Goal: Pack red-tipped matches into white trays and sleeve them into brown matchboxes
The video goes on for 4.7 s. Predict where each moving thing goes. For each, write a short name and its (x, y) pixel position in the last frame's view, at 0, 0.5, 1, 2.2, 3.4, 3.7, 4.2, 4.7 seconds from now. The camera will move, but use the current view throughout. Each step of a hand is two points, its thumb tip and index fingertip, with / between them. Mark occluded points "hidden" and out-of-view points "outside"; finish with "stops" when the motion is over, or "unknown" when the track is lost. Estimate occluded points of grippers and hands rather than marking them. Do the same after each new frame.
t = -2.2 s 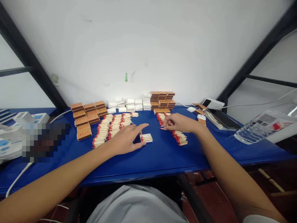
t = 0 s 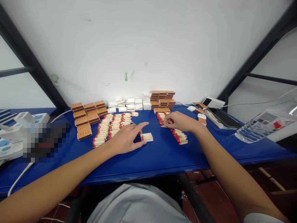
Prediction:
red-tipped match: hidden (163, 127) (163, 127) (146, 136) hidden hidden hidden hidden
red-tipped match: hidden hidden hidden hidden (157, 128) (147, 136) (147, 137) hidden
right hand: (165, 127)/(168, 127) (164, 128)/(166, 129) (164, 128)/(167, 129) (146, 137)/(150, 138) (159, 129)/(161, 130) (149, 136)/(151, 137) (151, 137)/(151, 138) (166, 122)/(169, 124)

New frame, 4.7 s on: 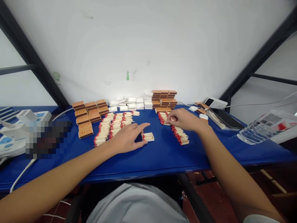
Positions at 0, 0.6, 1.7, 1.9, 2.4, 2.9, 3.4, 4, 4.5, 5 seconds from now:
red-tipped match: hidden (166, 126) (147, 135) (147, 136) hidden hidden hidden hidden hidden hidden
red-tipped match: hidden hidden hidden hidden (166, 125) (155, 129) (149, 135) hidden hidden hidden
left hand: (146, 141)/(149, 125) (146, 142)/(149, 125) (146, 142)/(149, 125) (146, 142)/(150, 125) (147, 142)/(147, 134) (146, 142)/(150, 125) (146, 141)/(149, 131) (147, 142)/(145, 137) (146, 142)/(146, 135) (146, 142)/(146, 138)
right hand: (167, 122)/(171, 123) (170, 126)/(171, 128) (152, 137)/(153, 137) (151, 137)/(151, 138) (168, 126)/(171, 128) (157, 129)/(160, 131) (164, 117)/(168, 120) (167, 127)/(169, 128) (165, 130)/(170, 131) (165, 133)/(171, 134)

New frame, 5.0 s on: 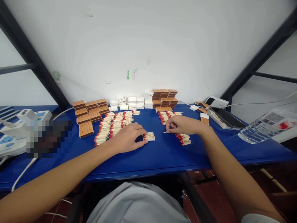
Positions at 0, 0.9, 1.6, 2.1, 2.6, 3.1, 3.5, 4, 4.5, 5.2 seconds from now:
red-tipped match: (166, 132) (164, 131) (149, 135) (148, 136) hidden hidden hidden hidden hidden hidden
red-tipped match: hidden hidden hidden hidden hidden hidden (165, 126) (165, 125) (148, 135) hidden
left hand: (147, 141)/(147, 137) (147, 141)/(147, 135) (147, 142)/(146, 133) (147, 142)/(148, 131) (147, 141)/(145, 138) (147, 141)/(145, 137) (147, 141)/(146, 135) (147, 141)/(148, 133) (147, 142)/(147, 132) (146, 141)/(149, 130)
right hand: (165, 133)/(172, 133) (163, 132)/(167, 131) (149, 137)/(151, 137) (150, 135)/(152, 136) (165, 122)/(167, 125) (169, 124)/(169, 126) (164, 126)/(167, 127) (164, 125)/(168, 127) (150, 134)/(152, 135) (170, 123)/(169, 124)

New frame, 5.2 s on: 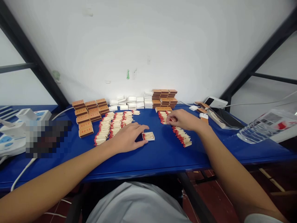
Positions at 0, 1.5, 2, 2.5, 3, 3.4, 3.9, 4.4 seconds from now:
red-tipped match: hidden hidden hidden (165, 125) (165, 125) (163, 125) (149, 133) (149, 133)
right hand: (169, 122)/(169, 124) (161, 121)/(162, 124) (168, 123)/(167, 125) (168, 126)/(168, 127) (169, 125)/(168, 126) (167, 126)/(167, 127) (153, 132)/(153, 133) (152, 130)/(153, 132)

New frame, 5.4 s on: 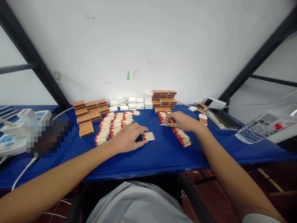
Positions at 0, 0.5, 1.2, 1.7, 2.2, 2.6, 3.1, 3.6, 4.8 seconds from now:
red-tipped match: (163, 125) (164, 126) (163, 125) (164, 125) (164, 125) (163, 126) (148, 134) (148, 134) hidden
right hand: (167, 125)/(168, 126) (164, 125)/(165, 126) (165, 125)/(165, 125) (165, 125)/(167, 126) (165, 126)/(166, 127) (166, 125)/(168, 127) (153, 134)/(152, 136) (150, 133)/(151, 135) (150, 133)/(151, 134)

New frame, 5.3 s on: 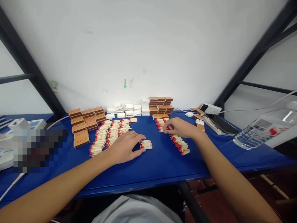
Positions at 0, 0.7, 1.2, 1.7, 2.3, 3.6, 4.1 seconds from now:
red-tipped match: (163, 131) (164, 131) (161, 131) (146, 144) (145, 143) hidden hidden
left hand: (144, 149)/(145, 140) (144, 149)/(146, 137) (144, 149)/(146, 136) (144, 149)/(146, 133) (143, 149)/(146, 133) (142, 149)/(141, 144) (142, 149)/(141, 144)
right hand: (166, 131)/(167, 133) (167, 132)/(168, 133) (165, 131)/(165, 133) (149, 144)/(150, 146) (148, 143)/(150, 144) (155, 106)/(156, 109) (152, 115)/(161, 115)

